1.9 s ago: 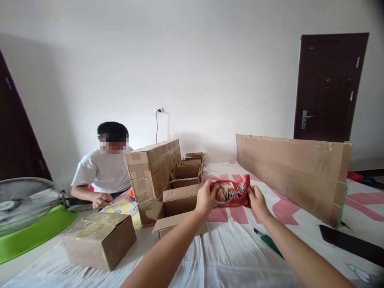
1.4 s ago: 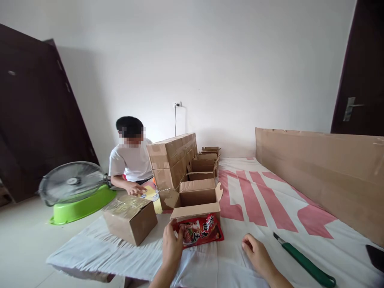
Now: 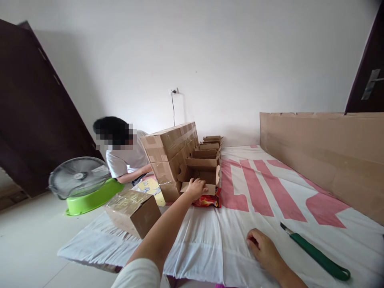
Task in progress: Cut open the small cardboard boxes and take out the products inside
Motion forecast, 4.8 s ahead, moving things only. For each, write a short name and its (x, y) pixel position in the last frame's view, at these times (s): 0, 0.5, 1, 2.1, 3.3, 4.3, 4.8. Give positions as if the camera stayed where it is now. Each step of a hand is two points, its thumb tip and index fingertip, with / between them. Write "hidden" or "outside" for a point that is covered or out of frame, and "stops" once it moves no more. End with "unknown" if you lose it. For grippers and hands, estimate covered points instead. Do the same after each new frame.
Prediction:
small taped cardboard box: (133, 211) (133, 211) (133, 211) hidden (247, 246) (242, 246) (243, 245)
green utility knife: (316, 253) (316, 253) (316, 253) (316, 253) (277, 204) (244, 224) hidden
right hand: (249, 240)/(249, 244) (249, 239)/(249, 243) (250, 240)/(249, 244) (247, 242)/(249, 247) (282, 212)/(275, 201) (258, 225)/(238, 225) unknown

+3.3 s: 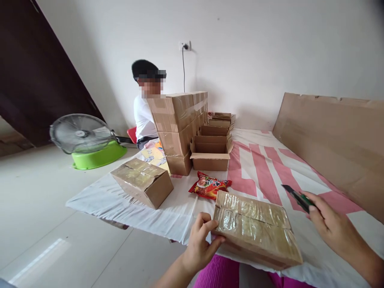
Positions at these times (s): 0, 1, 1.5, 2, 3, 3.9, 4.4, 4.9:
small taped cardboard box: (255, 230) (250, 227) (252, 228) (253, 219) (264, 222) (270, 231) (268, 225) (265, 224)
green utility knife: (300, 199) (264, 214) hidden hidden (298, 217) (331, 228) (331, 245) (332, 259)
left hand: (220, 235)/(218, 224) (219, 233)/(217, 221) (218, 232)/(217, 223) (220, 229)/(221, 222) (228, 230)/(230, 223) (237, 238)/(239, 235) (245, 220)/(238, 219) (249, 236)/(242, 232)
right hand: (307, 209)/(297, 195) (282, 219)/(257, 213) unknown

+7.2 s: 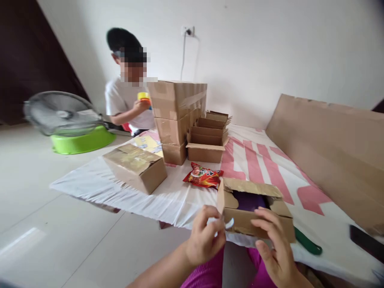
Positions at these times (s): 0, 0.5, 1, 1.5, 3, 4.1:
scrap of clear tape: (223, 224) (265, 239) outside (372, 276) outside outside
left hand: (220, 219)/(224, 221) (245, 250)/(253, 259) (238, 234)/(246, 233) (236, 227)/(246, 226) (241, 222)/(245, 204) (241, 221)/(243, 203)
right hand: (258, 239)/(256, 222) (263, 271)/(259, 264) outside (369, 271)/(367, 271) (275, 206)/(270, 199) (264, 203)/(260, 202)

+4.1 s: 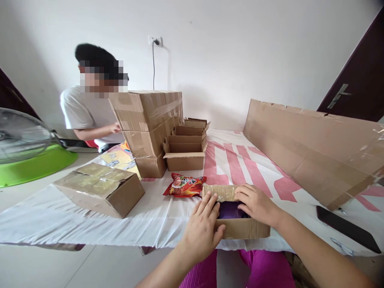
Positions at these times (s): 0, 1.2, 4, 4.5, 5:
small taped cardboard box: (235, 212) (236, 214) (243, 215) (239, 208) (238, 211)
left hand: (220, 225)/(220, 206) (220, 229)/(221, 210) (221, 215)/(219, 200) (223, 206)/(225, 201) (202, 186)/(201, 184)
right hand: (239, 202)/(236, 202) (231, 189)/(229, 193) unknown

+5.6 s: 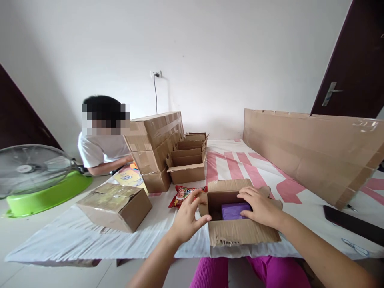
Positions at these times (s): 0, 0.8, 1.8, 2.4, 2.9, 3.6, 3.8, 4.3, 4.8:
small taped cardboard box: (238, 213) (214, 217) (181, 192) (181, 192) (181, 192) (181, 192) (181, 192) (181, 192) (187, 187)
purple tissue pack: (236, 211) (232, 199) (240, 224) (243, 164) (205, 226) (186, 224) (186, 224) (187, 225) (187, 209)
left hand: (212, 213)/(207, 205) (192, 237)/(186, 201) (215, 237)/(214, 223) (244, 176)/(231, 163) unknown
right hand: (242, 212)/(237, 197) (246, 189)/(244, 194) (252, 236)/(257, 222) (249, 173)/(255, 163) (218, 245)/(220, 223) (207, 254)/(201, 240) (206, 256)/(202, 241) (204, 164)/(202, 161) (200, 167)/(202, 166)

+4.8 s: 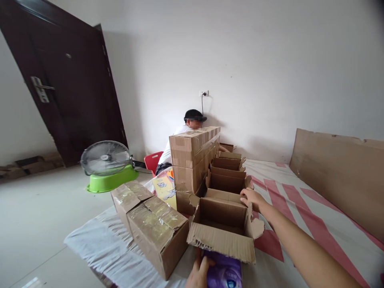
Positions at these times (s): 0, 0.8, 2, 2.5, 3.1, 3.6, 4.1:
small taped cardboard box: (223, 224) (224, 196) stops
small taped cardboard box: (158, 234) (158, 234) (158, 234) (203, 283) outside outside outside
small taped cardboard box: (131, 203) (131, 203) (130, 207) (155, 234) (171, 233) (168, 234) (168, 234)
purple tissue pack: (220, 260) (221, 226) stops
right hand: (239, 198)/(241, 196) (251, 232)/(248, 230) (233, 283)/(233, 260) unknown

